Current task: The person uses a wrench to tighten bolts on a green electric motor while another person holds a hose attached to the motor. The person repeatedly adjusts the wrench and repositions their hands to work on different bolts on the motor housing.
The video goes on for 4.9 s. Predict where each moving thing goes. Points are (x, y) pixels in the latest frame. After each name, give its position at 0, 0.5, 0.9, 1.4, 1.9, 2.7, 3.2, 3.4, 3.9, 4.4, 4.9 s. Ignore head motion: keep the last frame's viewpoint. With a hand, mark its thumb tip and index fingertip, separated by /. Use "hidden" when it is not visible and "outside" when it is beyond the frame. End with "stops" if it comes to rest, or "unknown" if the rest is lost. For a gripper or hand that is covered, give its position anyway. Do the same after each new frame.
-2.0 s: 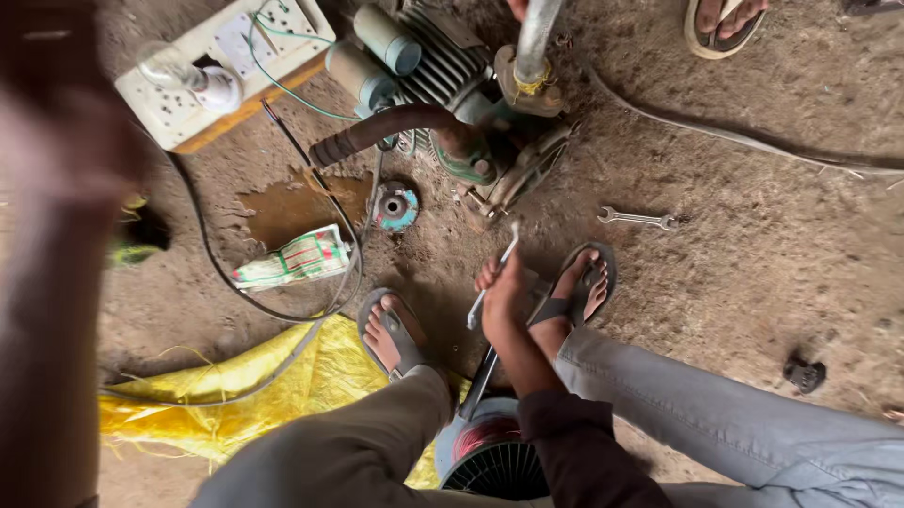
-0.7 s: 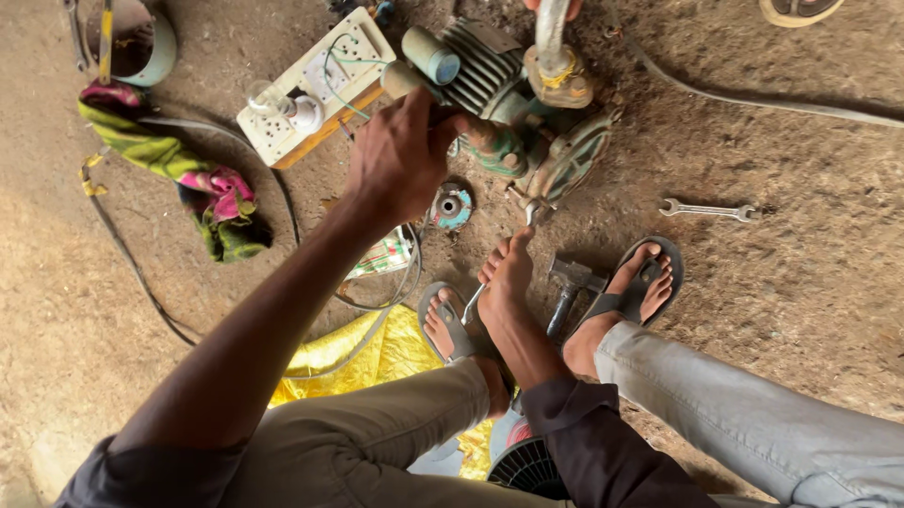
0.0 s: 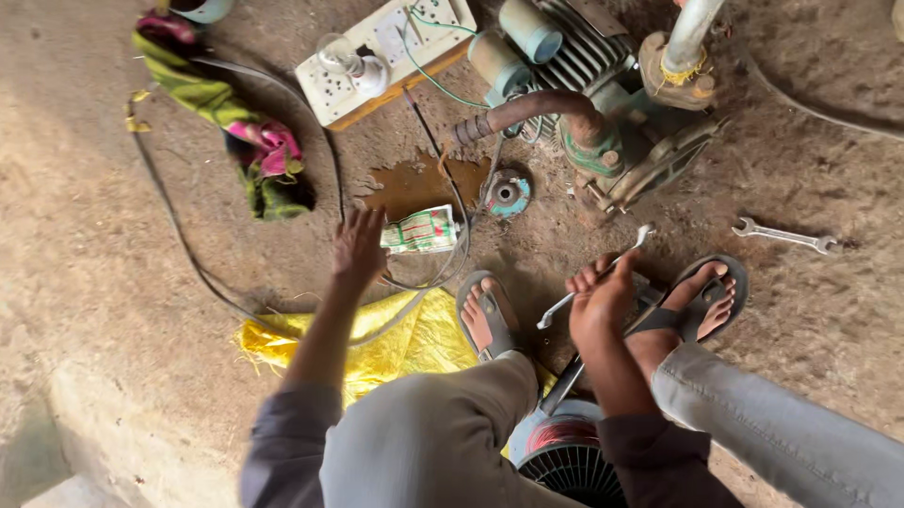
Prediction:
long silver offset ring spanner: (596, 278) (675, 295) outside (732, 257) (667, 240) (682, 244) (685, 245) (677, 242) (896, 218) outside (848, 211)
crumpled white, green and red pouch: (420, 231) (406, 250) (612, 306) (899, 302) stops
green electric pump motor with pipes: (610, 96) (610, 96) (610, 96) (610, 96) (610, 96) (618, 112) (619, 110) (622, 110) (643, 104) (612, 133) (612, 133)
left hand: (385, 247)/(381, 208) (365, 264)/(362, 248) (560, 310)/(562, 287) (525, 297)/(530, 285) (529, 79)/(513, 44) (567, 90)/(508, 123) (573, 86)/(512, 116) (576, 88)/(516, 117) (594, 82)/(543, 105) (775, 181)/(749, 160) (686, 217)/(721, 180)
right hand: (640, 254)/(603, 272) (729, 270)/(680, 279) outside (721, 228)/(687, 236) (659, 203)/(630, 214) (662, 196)/(627, 215) (648, 204)/(636, 193) (646, 209)/(637, 196) (775, 165)/(759, 178) (875, 149)/outside (855, 166)/(814, 160)

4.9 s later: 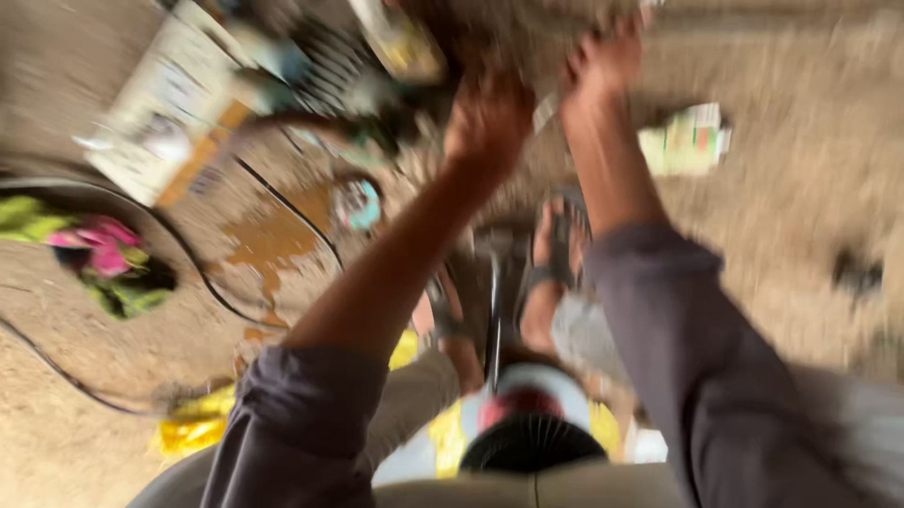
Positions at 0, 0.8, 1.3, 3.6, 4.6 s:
long silver offset ring spanner: (590, 68) (691, 79) stops
small silver open-ended spanner: (613, 133) (613, 133) (562, 90) (512, 91) (555, 42)
green electric pump motor with pipes: (370, 99) (370, 99) (370, 99) (386, 83) (371, 73)
left hand: (508, 129)/(519, 79) (417, 47)/(403, 20) (331, 60)/(310, 27) (327, 110)/(309, 113) (326, 115)/(302, 123)
right hand: (629, 5)/(594, 16) (617, 127)/(611, 125) (560, 88)/(564, 74) (508, 119)/(517, 94) (544, 80)/(545, 58)

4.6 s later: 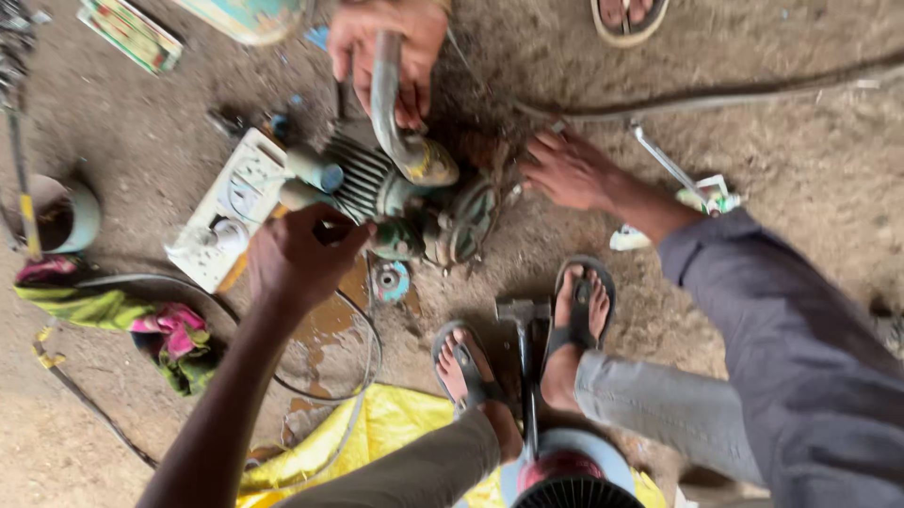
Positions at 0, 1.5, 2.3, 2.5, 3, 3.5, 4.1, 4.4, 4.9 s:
small silver open-ended spanner: (537, 162) (535, 168) (459, 190) (465, 178) (470, 172) (479, 177) (483, 181) (486, 177) (545, 193)
left hand: (366, 229)/(347, 236) (367, 223)/(348, 230) (374, 218)/(352, 224) (374, 216)/(354, 222) (367, 211)/(354, 219) stops
right hand: (535, 183)/(535, 166) (531, 177)/(537, 158) (467, 173)/(478, 160) (471, 175)/(476, 148) (469, 181)/(477, 152) (478, 180)/(496, 152) (476, 182)/(499, 166) (478, 191)/(497, 171) (546, 203)/(557, 195)

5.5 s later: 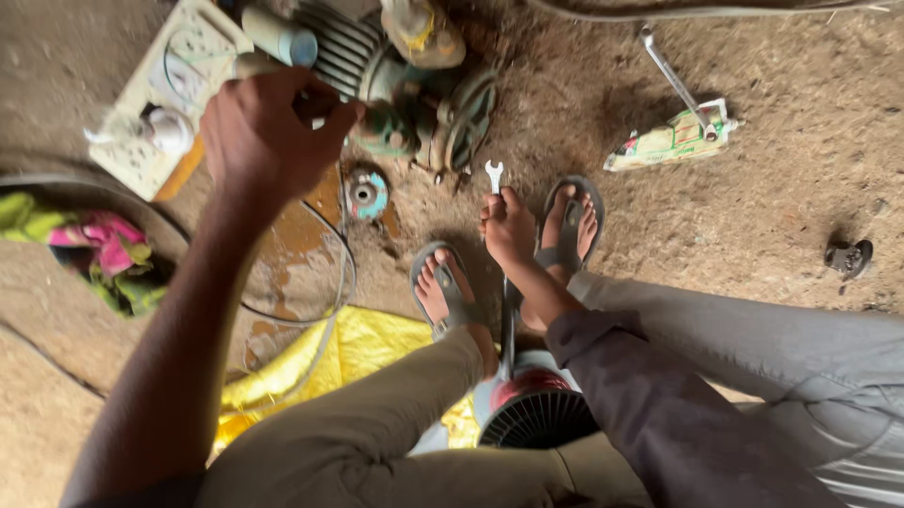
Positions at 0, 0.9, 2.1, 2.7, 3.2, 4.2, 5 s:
small silver open-ended spanner: (496, 200) (461, 183) (457, 202) (463, 183) (480, 284) (479, 197) (471, 207)
green electric pump motor with pipes: (388, 82) (386, 68) (392, 84) (395, 74) (410, 201) (402, 79) (409, 81)
left hand: (351, 92)/(325, 94) (344, 90)/(324, 97) (347, 90)/(331, 91) (345, 92)/(328, 99) (391, 239)/(363, 234) (359, 103)/(338, 112) (364, 107)/(341, 115)
right hand: (490, 190)/(483, 196) (455, 189)/(462, 168) (457, 178)/(457, 173) (459, 189)/(468, 168) (477, 116)/(474, 110) (470, 198)/(472, 184) (470, 192)/(474, 177)

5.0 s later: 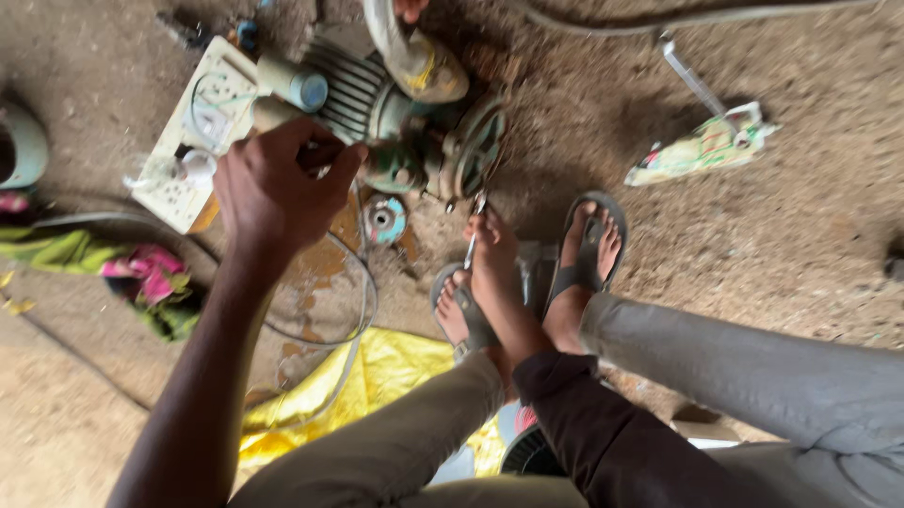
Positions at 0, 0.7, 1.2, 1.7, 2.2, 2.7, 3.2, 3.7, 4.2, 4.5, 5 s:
long silver offset ring spanner: (701, 89) (701, 89) (701, 89) (648, 70) (492, 254) (491, 248) (473, 247) (465, 243) (458, 238) (459, 239) (487, 248)
small silver open-ended spanner: (475, 231) (475, 216) (540, 138) stops
left hand: (353, 145)/(330, 154) (354, 138)/(331, 145) (355, 139)/(333, 148) (365, 131)/(340, 136) (355, 132)/(334, 139) (360, 133)/(336, 141) (352, 128)/(334, 134) (349, 132)/(337, 141) (356, 136)/(342, 143) stops
right hand: (475, 215)/(479, 200) (473, 212)/(471, 217) (619, 113)/(642, 98) (655, 66)/(649, 69) (496, 241)/(491, 229) (501, 234)/(487, 231) (477, 226)/(465, 229) (473, 221)/(463, 234) (466, 226)/(457, 235) (460, 226)/(460, 231) (502, 219)/(489, 235)

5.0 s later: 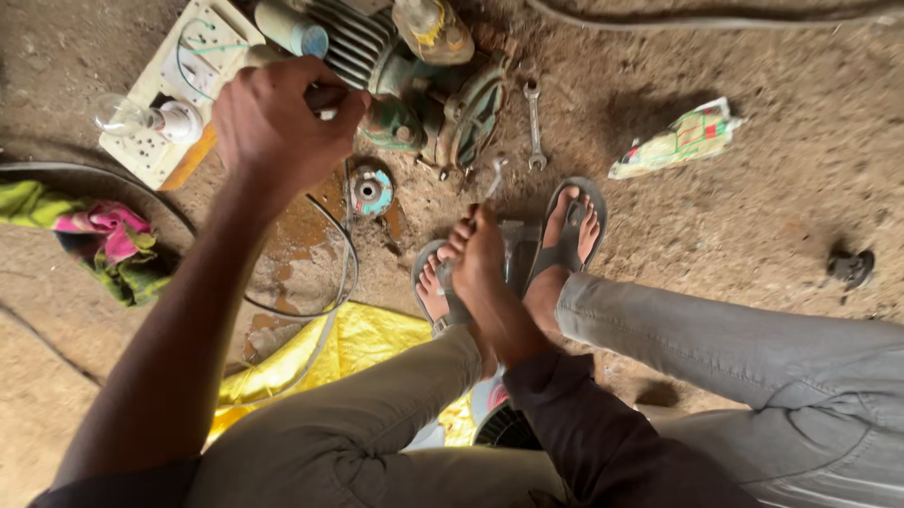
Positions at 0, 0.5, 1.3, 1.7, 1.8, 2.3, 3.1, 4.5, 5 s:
long silver offset ring spanner: (473, 217) (515, 134) (500, 137) (487, 142) (485, 149) (476, 130) (475, 236) (436, 235) (410, 244)
green electric pump motor with pipes: (398, 78) (391, 79) (395, 76) (390, 79) (390, 87) (384, 82) (378, 96) (387, 84) (383, 81)
right hand: (488, 201)/(474, 215) (531, 103)/(516, 139) (486, 106)/(498, 127) (456, 191)/(468, 184) (454, 195)/(474, 175) (454, 176)/(454, 178) (480, 222)/(470, 239) (441, 225)/(433, 250) (428, 221)/(411, 250)

